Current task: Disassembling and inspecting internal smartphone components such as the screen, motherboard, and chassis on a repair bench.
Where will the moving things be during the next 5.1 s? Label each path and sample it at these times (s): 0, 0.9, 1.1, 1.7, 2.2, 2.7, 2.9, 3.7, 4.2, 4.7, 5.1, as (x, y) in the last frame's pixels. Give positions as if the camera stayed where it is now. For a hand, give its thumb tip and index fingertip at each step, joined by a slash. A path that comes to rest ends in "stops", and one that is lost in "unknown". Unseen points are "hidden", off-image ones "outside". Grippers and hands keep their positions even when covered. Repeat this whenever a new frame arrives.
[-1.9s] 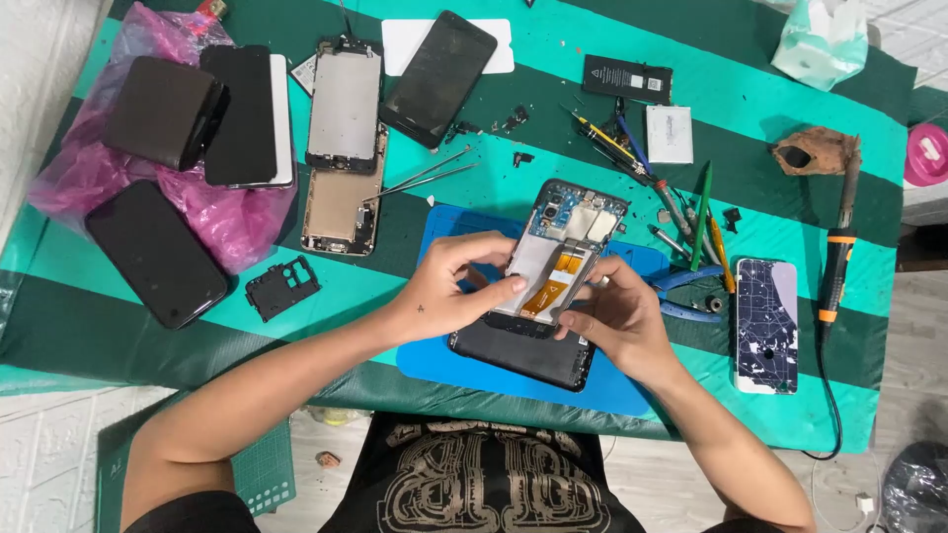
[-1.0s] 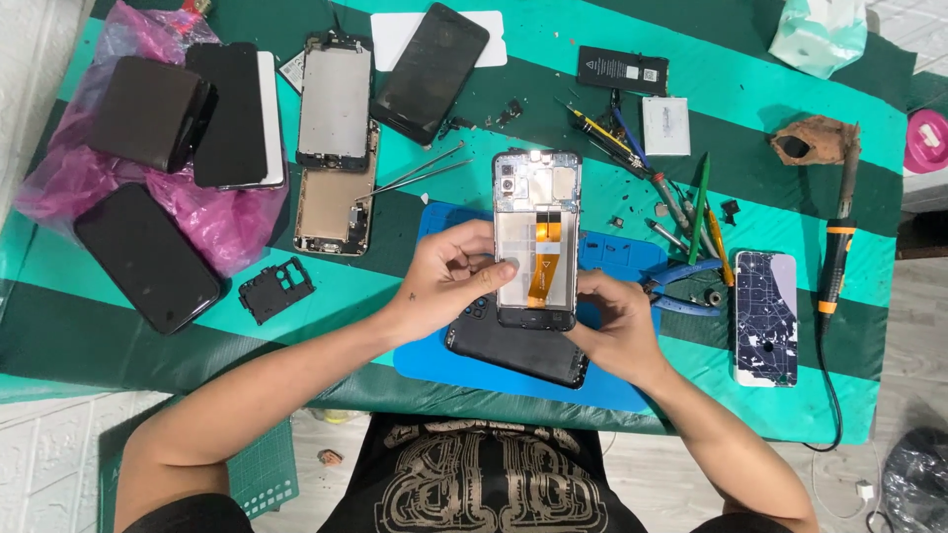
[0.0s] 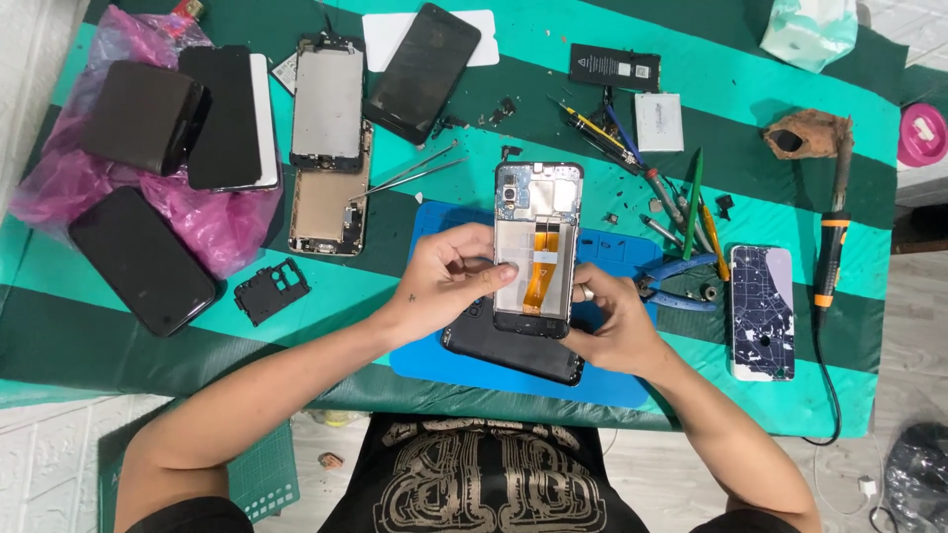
open phone chassis with blue motherboard and orange flex cable: (536, 249) (530, 232) (536, 238) (539, 237) (533, 243) (545, 258) (550, 261) (511, 213) (476, 176) (504, 199) (524, 220)
left hand: (514, 269)/(520, 245) (501, 260)/(510, 231) (504, 261)/(514, 237) (519, 295)/(518, 222) (516, 286)/(513, 230) (528, 305)/(530, 243) (528, 306)/(532, 243) (501, 246)/(497, 194) (450, 194)/(447, 151) (483, 227)/(479, 170) (501, 257)/(500, 191)
right hand: (541, 326)/(551, 301) (546, 307)/(527, 290) (544, 309)/(533, 300) (541, 304)/(532, 293) (537, 313)/(527, 302) (560, 298)/(562, 292) (562, 289)/(567, 302) (568, 288)/(565, 285) (542, 374)/(527, 326) (574, 287)/(576, 260) (545, 308)/(576, 241)

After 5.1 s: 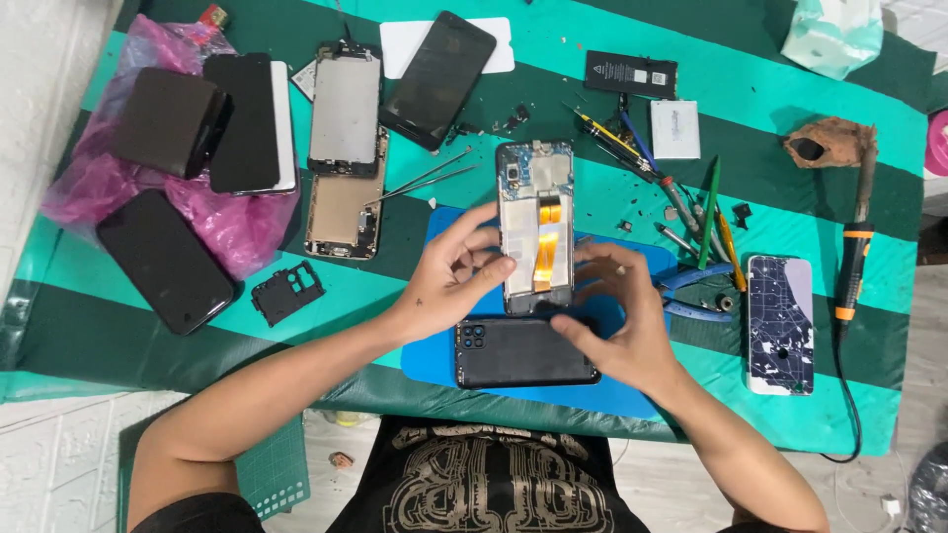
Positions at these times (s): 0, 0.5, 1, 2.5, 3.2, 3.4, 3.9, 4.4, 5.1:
open phone chassis with blue motherboard and orange flex cable: (536, 227) (509, 194) (514, 197) (501, 195) (567, 258) (572, 259) (603, 228) (597, 236) (596, 237)
black phone back cover: (526, 352) (524, 353) (584, 331) (513, 353) stops
Samsung battery with white label and black edges: (305, 78) (305, 78) (305, 78) (305, 78) (305, 78) (305, 78) (305, 78) (288, 61) (256, 28)
left hand: (513, 263)/(512, 197) (487, 228)/(479, 170) (496, 232)/(490, 174) (491, 228)/(478, 180) (533, 298)/(533, 232) (527, 286)/(544, 251) (339, 129)/(343, 101) (354, 27)/(345, 28) outside
right hand: (556, 315)/(588, 249) (525, 399)/(538, 357) (614, 332)/(602, 323) (523, 395)/(519, 336) (616, 282)/(583, 273) (609, 278)/(592, 275) (633, 252)/(621, 244) (628, 257)/(616, 258) (629, 260)/(612, 255)

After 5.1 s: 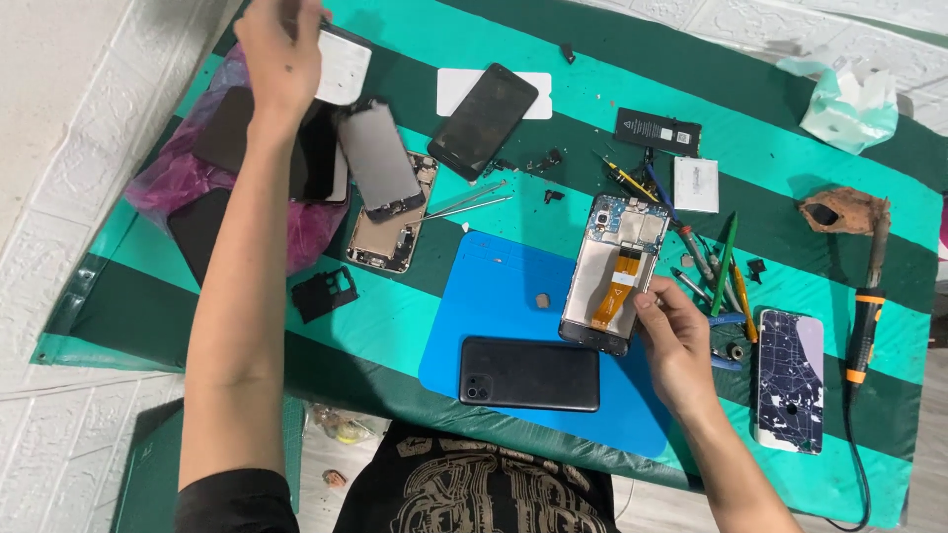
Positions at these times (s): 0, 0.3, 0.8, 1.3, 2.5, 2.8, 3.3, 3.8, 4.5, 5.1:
open phone chassis with blue motherboard and orange flex cable: (613, 274) (606, 277) (628, 267) (636, 264) (606, 279) (568, 285) (556, 294) (549, 299) (546, 298) (552, 293)
Samsung battery with white label and black edges: (338, 65) (334, 43) (513, 284) (526, 289) (523, 263) stops
left hand: outside/(321, 13) outside (516, 232)/(512, 241) (518, 282)/(534, 258) (495, 265)/(500, 200) (548, 319)/(556, 305) (548, 316)/(552, 310) (549, 319)/(547, 313) (545, 319)/(543, 315) (552, 332)/(546, 315)
right hand: (643, 298)/(627, 292) (635, 298)/(620, 296) (657, 284)/(635, 288) (662, 283)/(640, 284) (608, 312)/(615, 308) (569, 327)/(583, 329) (562, 329)/(575, 337) (557, 333)/(570, 343) stops

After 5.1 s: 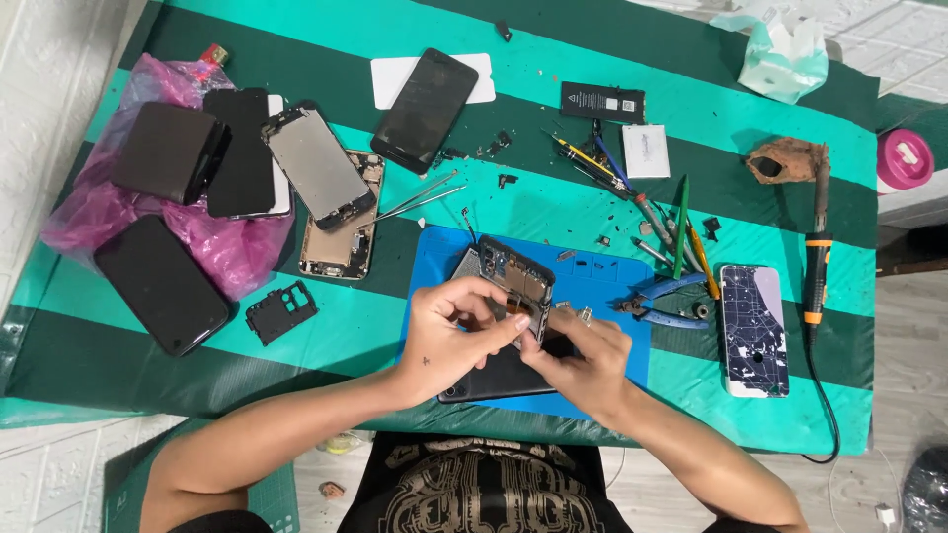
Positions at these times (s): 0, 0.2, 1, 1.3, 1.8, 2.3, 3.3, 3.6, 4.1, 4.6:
open phone chassis with blue motherboard and orange flex cable: (515, 281) (516, 279) (510, 286) (517, 280) (519, 286) (507, 291) (552, 257) (571, 241) (585, 231) (603, 221)
Samsung battery with white label and black edges: (467, 265) (467, 265) (467, 265) (467, 265) (467, 265) (467, 265) (467, 265) (467, 265) (467, 265) (484, 282)
left hand: (519, 321)/(512, 305) (521, 327)/(515, 311) (510, 320)/(509, 307) (516, 326)/(521, 305) (517, 332)/(524, 312) (523, 319)/(513, 325) (539, 357)/(548, 352) (525, 349)/(549, 361) (528, 354)/(548, 354) (489, 315)/(461, 263)
right hand: (523, 325)/(537, 334) (528, 320)/(541, 327) (524, 319)/(538, 323) (525, 314)/(541, 319) (529, 322)/(542, 323) (521, 325)/(534, 332) (550, 297)/(557, 285) (580, 271)/(631, 232) (566, 293)/(594, 248) (573, 285)/(605, 241)

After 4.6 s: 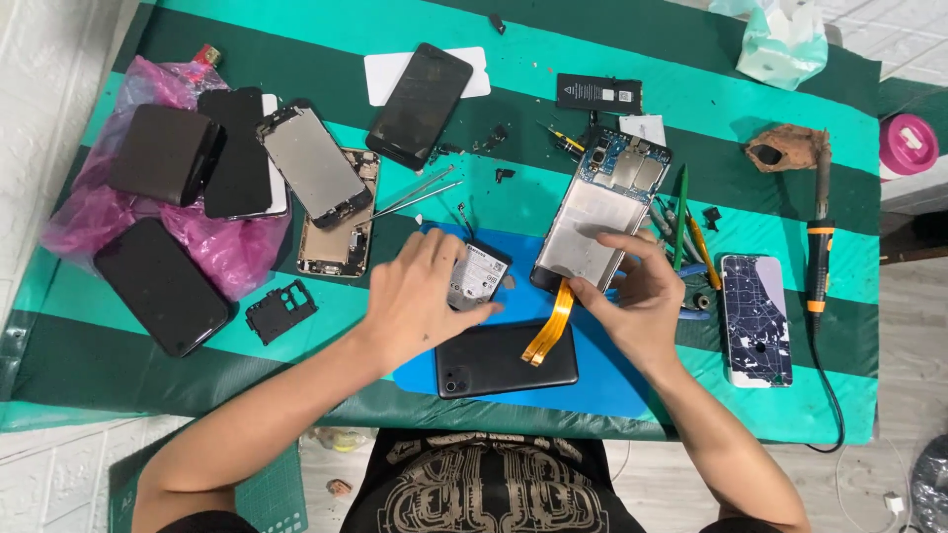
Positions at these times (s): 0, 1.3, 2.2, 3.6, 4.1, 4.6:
open phone chassis with blue motherboard and orange flex cable: (600, 212) (520, 259) (519, 253) (512, 268) stops
Samsung battery with white label and black edges: (478, 275) (496, 261) (513, 279) (501, 292) (497, 289) (507, 292)
left hand: (488, 310)/(458, 258) (491, 275)/(466, 229) (511, 298)/(483, 253) (487, 268)/(483, 273) (504, 297)/(498, 243) (514, 301)/(511, 244)
right hand: (571, 278)/(602, 233) (518, 328)/(554, 231) (526, 333)/(561, 228) (534, 307)/(560, 243) (540, 299)/(540, 259) (508, 330)/(510, 288)

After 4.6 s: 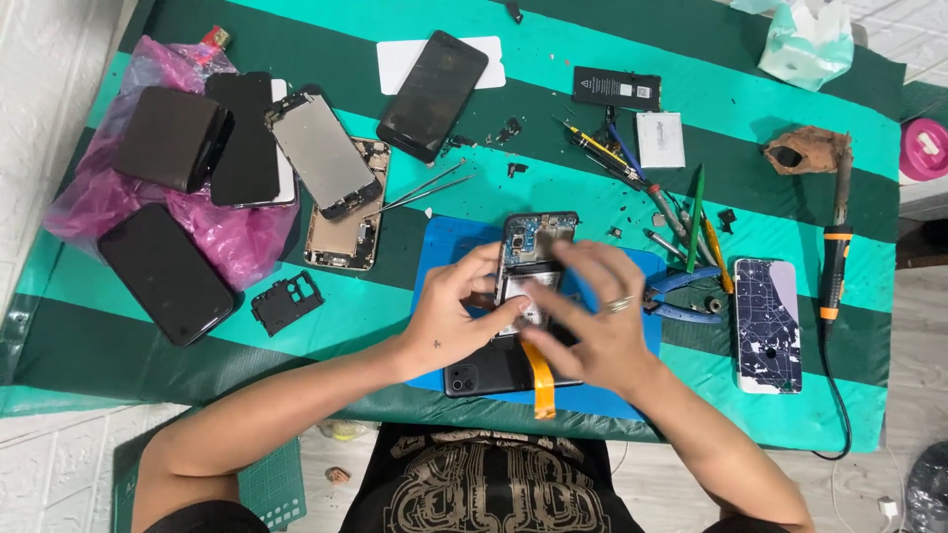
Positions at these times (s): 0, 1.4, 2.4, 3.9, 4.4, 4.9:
open phone chassis with blue motherboard and orange flex cable: (533, 268) (547, 289) (551, 297) (546, 325) stops
Samsung battery with white label and black edges: (529, 298) (539, 321) (539, 323) hidden hidden hidden
left hand: (527, 301)/(526, 243) (531, 319)/(535, 280) (528, 325)/(538, 299) (526, 328)/(545, 313) stops
right hand: (520, 330)/(524, 288) (557, 308)/(581, 300) (562, 306)/(591, 278) (568, 331)/(584, 313) stops

